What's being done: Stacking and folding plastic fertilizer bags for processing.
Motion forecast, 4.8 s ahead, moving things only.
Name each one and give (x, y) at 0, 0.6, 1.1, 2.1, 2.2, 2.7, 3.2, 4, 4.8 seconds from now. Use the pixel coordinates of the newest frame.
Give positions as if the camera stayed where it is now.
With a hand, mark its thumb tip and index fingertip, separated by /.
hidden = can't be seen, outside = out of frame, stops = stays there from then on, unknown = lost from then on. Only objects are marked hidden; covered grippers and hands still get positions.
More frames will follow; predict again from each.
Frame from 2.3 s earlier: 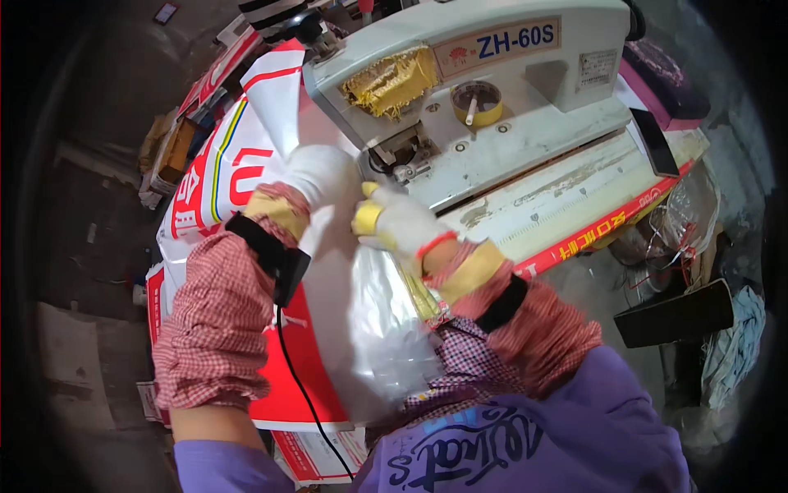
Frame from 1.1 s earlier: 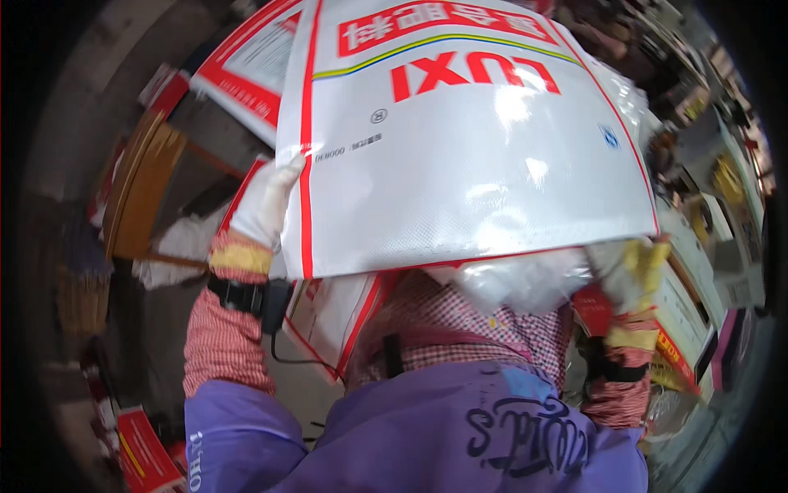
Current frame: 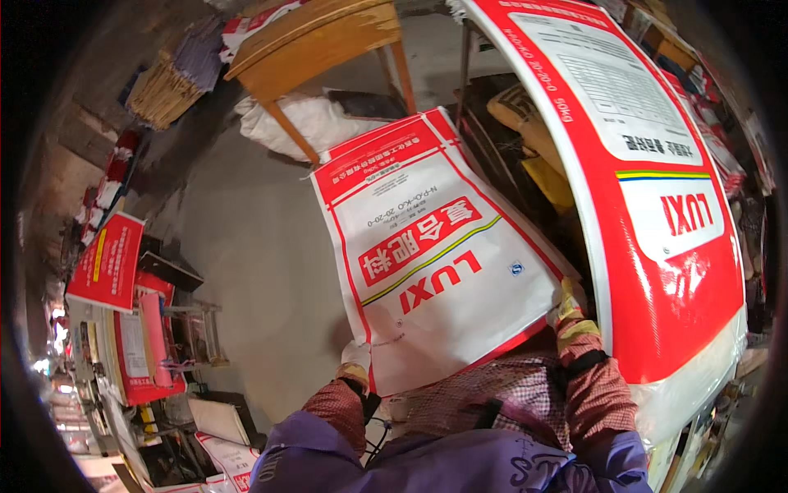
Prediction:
red and white LUXI fertilizer bag: (431, 246) (435, 233) (458, 254) stops
red and white LUXI fertilizer bag: (640, 173) (640, 173) (640, 173) (693, 269) (693, 268) (704, 248) (689, 222) (680, 269) (695, 156)
left hand: (363, 344)/(358, 346) (380, 321)/(372, 326) (527, 255)/(521, 234) (650, 318)/(642, 317) (651, 319)/(643, 320) (684, 276)/(681, 270) (647, 311)/(648, 311) (728, 297)/(736, 300) (739, 266)/(739, 263)
right hand: (561, 277)/(554, 282) (551, 306)/(538, 299) (624, 391)/(608, 381) (646, 332)/(640, 322) (645, 329)/(641, 321) (627, 326)/(634, 322) (679, 246)/(679, 240) (713, 250)/(709, 233) (658, 263)/(658, 254)

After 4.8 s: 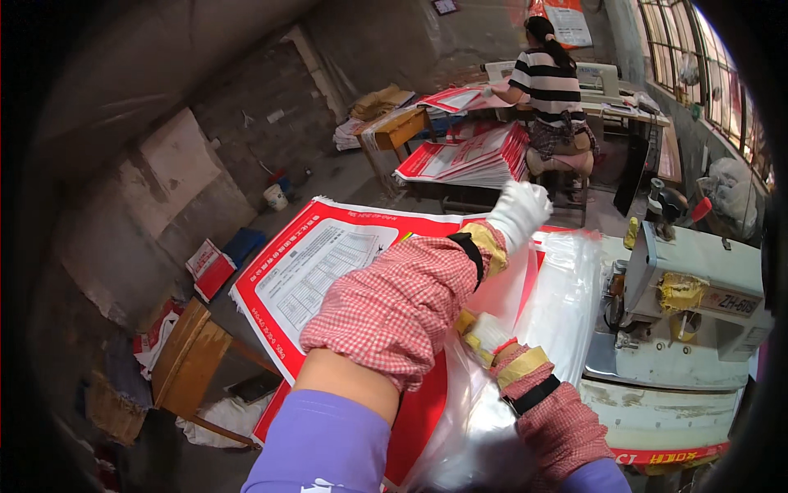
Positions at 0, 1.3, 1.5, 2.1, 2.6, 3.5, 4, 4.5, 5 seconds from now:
red and white LUXI fertilizer bag: (357, 265) (480, 389) (476, 392) (483, 419) (505, 424) (517, 342) (571, 266) (503, 314) (528, 345)
left hand: (532, 214)/(532, 211) (586, 172)/(574, 156) (590, 174)/(592, 152) (589, 272)/(586, 263) (596, 297)/(606, 292) (591, 202)/(592, 190) (638, 435)/(653, 421) outside outside
right hand: (458, 336)/(456, 328) (585, 429)/(604, 396) (561, 426)/(562, 412) (563, 455)/(563, 439) (582, 478)/(584, 465) (582, 389)/(584, 370) (598, 349)/(596, 340) (582, 363)/(582, 357) (601, 408)/(605, 389)

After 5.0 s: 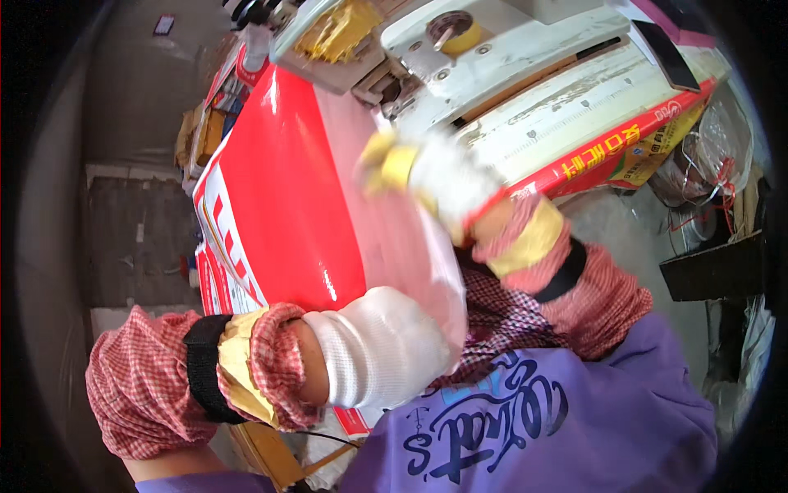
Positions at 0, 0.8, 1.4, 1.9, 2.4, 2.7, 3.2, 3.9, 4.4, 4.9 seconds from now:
red and white LUXI fertilizer bag: (302, 203) (258, 166) (243, 145) (264, 149) (261, 190) (270, 188) (256, 152) (229, 124) (207, 154) (253, 277)
left hand: (417, 370)/(417, 365) (417, 324)/(424, 305) (366, 276)/(356, 254) (371, 217)/(355, 224) (391, 317)/(382, 300) (393, 350)/(390, 339) (373, 242)/(382, 222) (372, 161)/(373, 155) (178, 235)/(180, 232) (251, 364)/(256, 350)
right hand: (396, 183)/(397, 164) (398, 177)/(404, 167) (481, 125)/(480, 119) (447, 199)/(447, 190) (371, 185)/(373, 185) (381, 165)/(383, 165) (354, 179)/(359, 180) (366, 157)/(371, 153) (322, 161)/(319, 148) (358, 421)/(363, 409)

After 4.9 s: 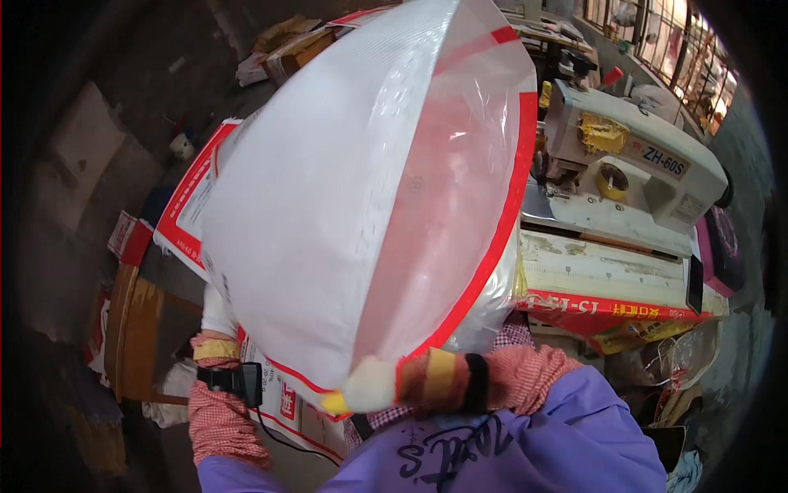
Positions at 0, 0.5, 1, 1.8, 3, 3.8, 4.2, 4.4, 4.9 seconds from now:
red and white LUXI fertilizer bag: (351, 197) (331, 178) (341, 247) (254, 386) (319, 396) stops
red and white LUXI fertilizer bag: (197, 203) (197, 203) (197, 203) (197, 203) (197, 203) (315, 200) (305, 198) (310, 209) (298, 227)
left hand: (227, 267)/(241, 257) (234, 251)/(238, 248) (215, 289)/(235, 292) (315, 476)/(324, 471) (378, 354)/(358, 335) (399, 314)/(390, 298) (318, 234)/(314, 232) (302, 256)/(297, 248) (334, 368)/(339, 365)
right hand: (339, 410)/(343, 400) outside (541, 212)/(546, 200) (343, 338)/(364, 341) (395, 405)/(388, 402) (421, 256)/(419, 271) (405, 252)/(412, 242) (345, 352)/(338, 349) (444, 163)/(434, 165)

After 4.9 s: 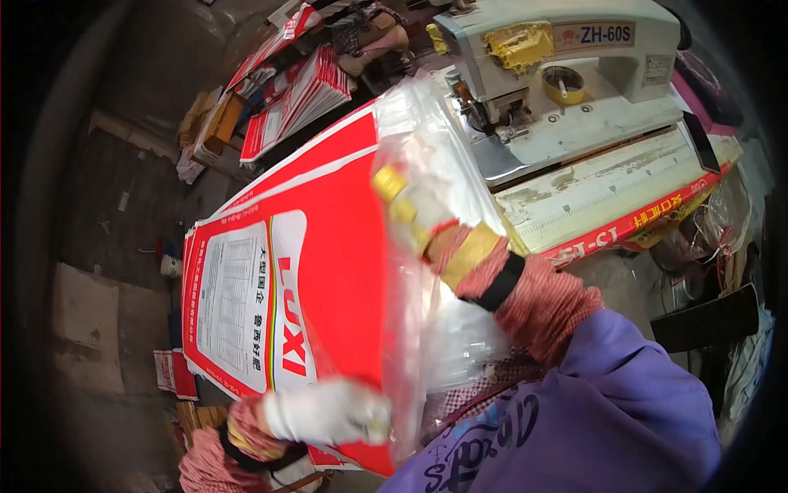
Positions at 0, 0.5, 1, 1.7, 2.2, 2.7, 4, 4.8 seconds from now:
red and white LUXI fertilizer bag: (295, 296) (323, 344) (304, 287) (369, 262) (369, 276) (413, 311) (388, 242) (362, 174)
left hand: (372, 437)/(376, 431) (366, 200)/(368, 196) (288, 44)/(281, 46) (335, 0)/(314, 9) outside/(322, 15) (440, 111)/(436, 106) (433, 101)/(431, 97) (477, 218)/(451, 195)
right hand: (370, 180)/(367, 182) (341, 300)/(342, 262) (349, 375)/(323, 357) (520, 241)/(513, 198) (496, 267)/(495, 264) (577, 312)/(568, 306) (495, 173)/(487, 164) (479, 168)/(476, 164)

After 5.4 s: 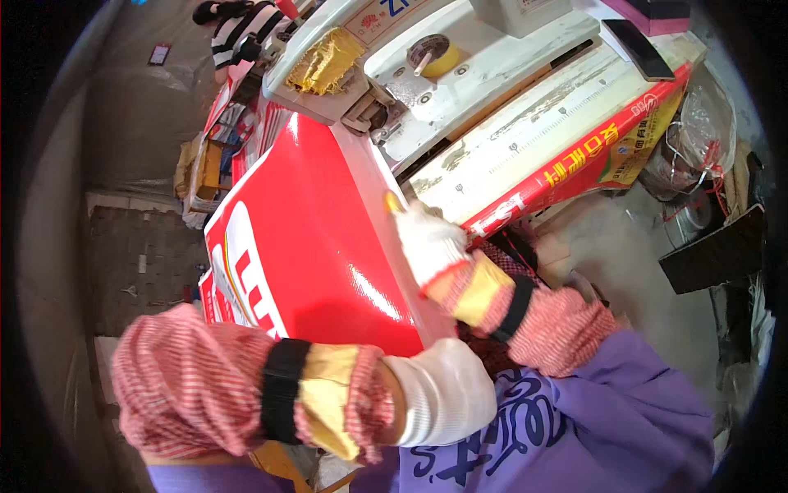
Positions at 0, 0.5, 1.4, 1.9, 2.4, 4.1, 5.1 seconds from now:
red and white LUXI fertilizer bag: (308, 240) (282, 161) (287, 185) (274, 192) (276, 176) (297, 289) (378, 415)
left hand: (432, 412)/(428, 407) (375, 276)/(364, 261) (266, 297)/(254, 280) (390, 301)/(398, 287) (398, 312)/(382, 304) (281, 390)/(292, 381) (473, 471)/(478, 468)
right hand: (402, 235)/(406, 226) (398, 198)/(397, 191) (378, 206)/(383, 205) (361, 175)/(366, 175) (388, 229)/(387, 221) (364, 312)/(368, 302) (407, 335)/(409, 326)

